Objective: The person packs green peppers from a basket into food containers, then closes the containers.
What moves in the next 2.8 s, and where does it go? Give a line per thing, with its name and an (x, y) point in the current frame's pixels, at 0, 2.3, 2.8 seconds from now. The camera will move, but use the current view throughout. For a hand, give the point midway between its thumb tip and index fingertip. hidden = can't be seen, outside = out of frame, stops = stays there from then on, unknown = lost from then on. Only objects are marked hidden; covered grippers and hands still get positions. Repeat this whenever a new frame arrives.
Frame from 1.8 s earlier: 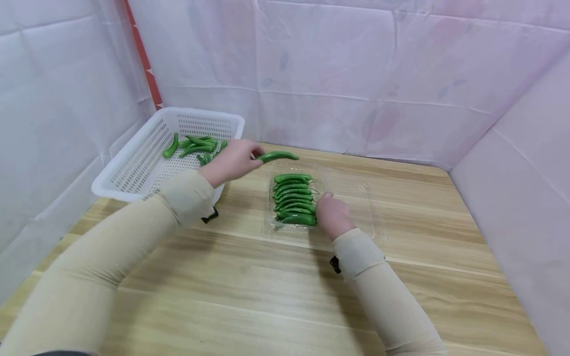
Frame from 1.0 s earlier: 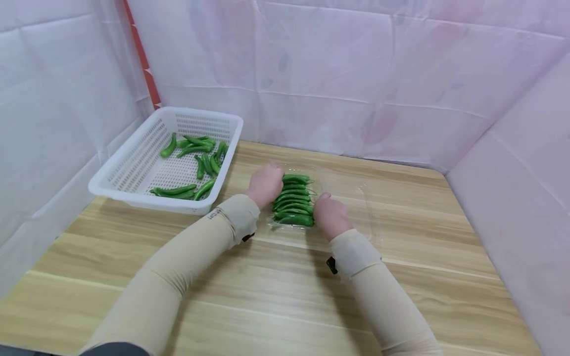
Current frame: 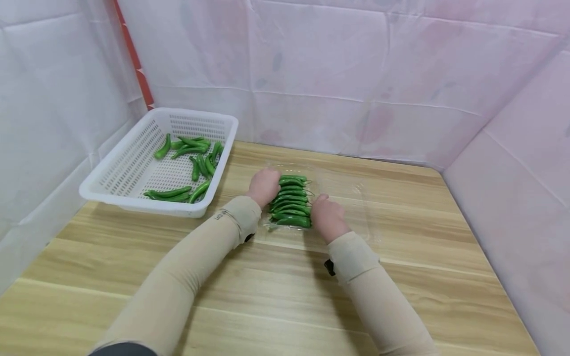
left hand: (286, 184) (174, 200) unknown

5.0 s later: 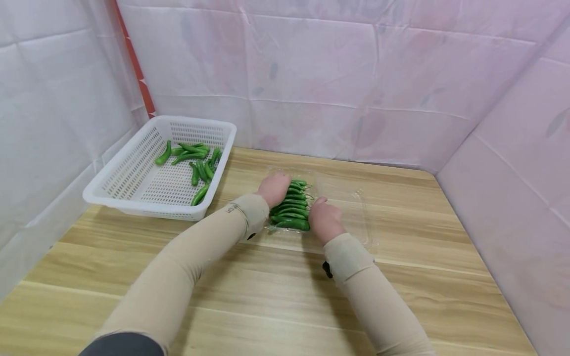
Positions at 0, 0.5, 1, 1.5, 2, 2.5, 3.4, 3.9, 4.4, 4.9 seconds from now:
left hand: (296, 185) (295, 187) (293, 189) (229, 180) (199, 184) (202, 188) (204, 192) (202, 193) (201, 192) (198, 173)

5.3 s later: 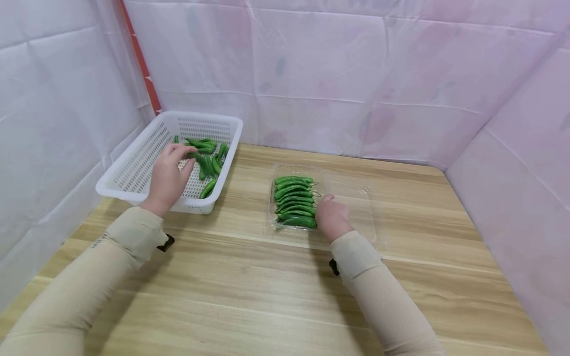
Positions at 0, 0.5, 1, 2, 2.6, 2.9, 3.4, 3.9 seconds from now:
long green pepper: (199, 159) (267, 176) (294, 184) (295, 187) (297, 187) (297, 188) (292, 189) (292, 189)
left hand: (201, 155) (257, 175) (291, 193) (292, 193) (294, 194) (295, 194) (289, 190) (248, 168)

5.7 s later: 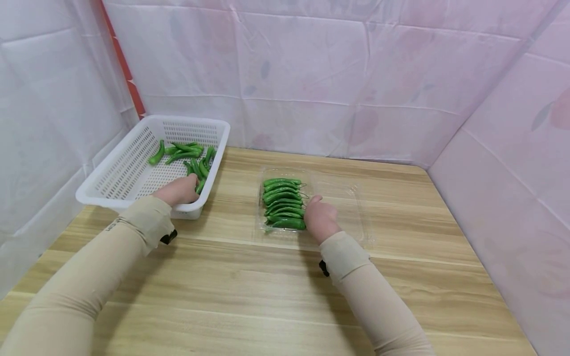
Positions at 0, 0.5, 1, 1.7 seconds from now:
thick green pepper: (200, 185) (201, 183) (195, 169) hidden
left hand: (201, 190) (202, 188) (196, 175) unknown

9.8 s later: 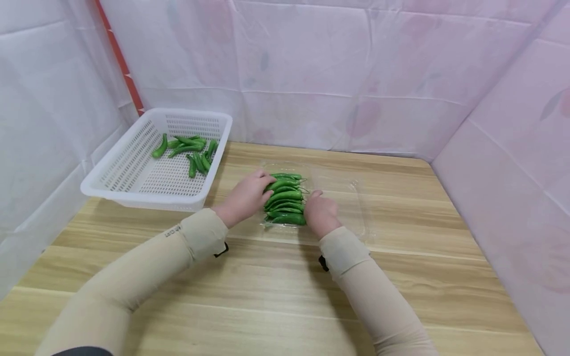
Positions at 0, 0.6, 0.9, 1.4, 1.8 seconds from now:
curved green pepper: (283, 183) (289, 195) (289, 196) (287, 203) (283, 204)
left hand: (282, 186) (290, 198) (289, 201) (291, 203) unknown

